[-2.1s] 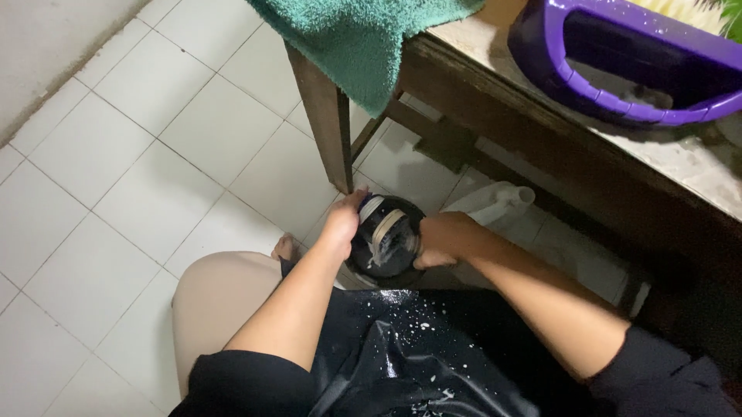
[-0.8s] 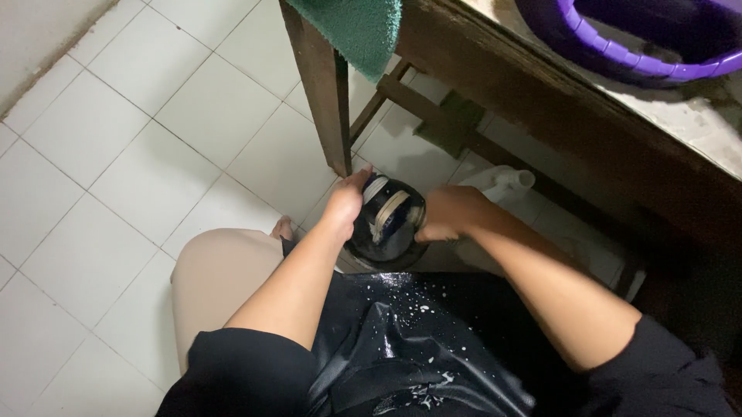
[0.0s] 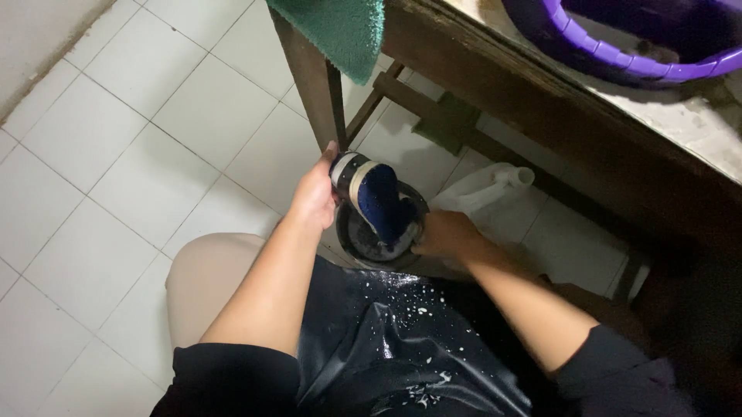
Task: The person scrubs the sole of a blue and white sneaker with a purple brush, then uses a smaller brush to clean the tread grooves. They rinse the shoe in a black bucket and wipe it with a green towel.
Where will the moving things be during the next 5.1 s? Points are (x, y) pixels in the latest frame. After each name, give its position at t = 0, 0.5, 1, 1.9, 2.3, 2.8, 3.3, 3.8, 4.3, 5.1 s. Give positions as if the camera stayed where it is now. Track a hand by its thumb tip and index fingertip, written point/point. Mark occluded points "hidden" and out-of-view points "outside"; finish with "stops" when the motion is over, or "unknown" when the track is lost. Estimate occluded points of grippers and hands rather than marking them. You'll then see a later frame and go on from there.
blue and white sneaker: (373, 197) (388, 214) (395, 217) (321, 208) (343, 256) (343, 282) (330, 309) (372, 291) (391, 329) (426, 385)
green towel: (342, 25) (342, 25) (342, 25) (630, 341) (375, 267) (466, 217) (424, 274) (522, 249) (539, 250) (572, 289)
small clear plastic bottle: (452, 259) (444, 248) (446, 251) (456, 261) (465, 271) stops
left hand: (334, 142)/(349, 156) (379, 160)/(382, 182) (387, 169)/(387, 183) (266, 190)/(280, 182) (292, 229)/(319, 225) (224, 267)/(280, 240) (218, 293)/(268, 278) outside/(267, 398) outside/(300, 394) (314, 387)/(384, 334)
right hand: (402, 243)/(430, 243) (442, 228)/(443, 229) (443, 242)/(446, 233) outside/(617, 135) (365, 304)/(377, 243) (495, 248)/(495, 226) (441, 320)/(430, 270) (572, 239)/(513, 208) (563, 248)/(530, 229) (600, 261)/(556, 247)

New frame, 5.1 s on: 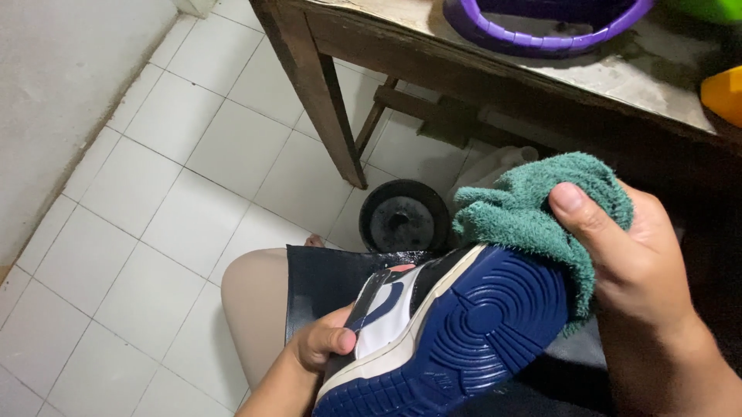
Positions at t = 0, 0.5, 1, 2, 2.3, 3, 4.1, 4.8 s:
blue and white sneaker: (446, 334) (438, 343) (418, 356) (399, 313) (380, 260) (366, 227) (372, 237) (368, 249)
green towel: (543, 220) (630, 206) (501, 255) (489, 223) (437, 308) (440, 282) (446, 282) (415, 295)
left hand: (350, 341)/(407, 301) (329, 347)/(393, 315) (337, 338)/(381, 326) (343, 328)/(377, 249) (329, 298)/(338, 228) (329, 252)/(330, 222) (345, 260)/(333, 230) (342, 264)/(333, 237)
right hand: (557, 191)/(527, 191) (739, 177)/(665, 125) (569, 282)/(520, 220) (517, 310)/(495, 234) (501, 352)/(446, 339) (473, 303)/(431, 281) (470, 315)/(458, 302) (376, 311)/(366, 315)

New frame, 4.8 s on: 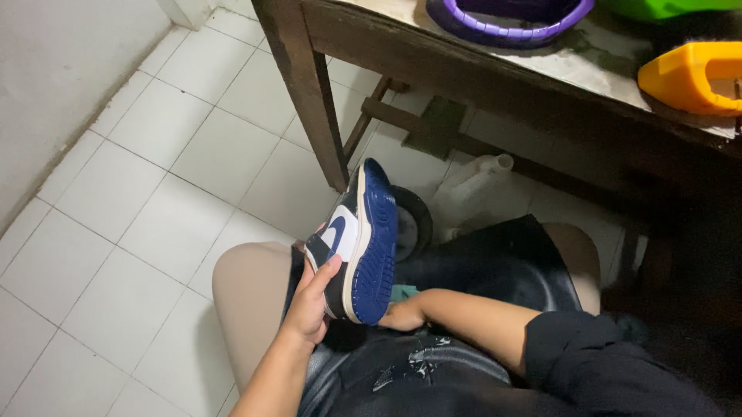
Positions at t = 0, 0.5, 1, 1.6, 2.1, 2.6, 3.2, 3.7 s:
blue and white sneaker: (359, 243) (361, 240) (356, 238) (91, 36) (248, 92) (256, 112) (292, 175) (341, 244)
green towel: (402, 294) (489, 262) (443, 321) (405, 207) outside stops
small black brush: hidden hidden hidden outside outside outside outside (556, 45)
left hand: (334, 257)/(325, 232) (335, 252)/(328, 226) (314, 259)/(341, 243) (61, 182)/outside (208, 177)/(168, 85) (214, 204)/(148, 115) (267, 286)/(265, 170) (255, 297)/(346, 264)
right hand: (365, 308)/(355, 313) (453, 285)/(461, 288) (425, 288)/(416, 310) unknown

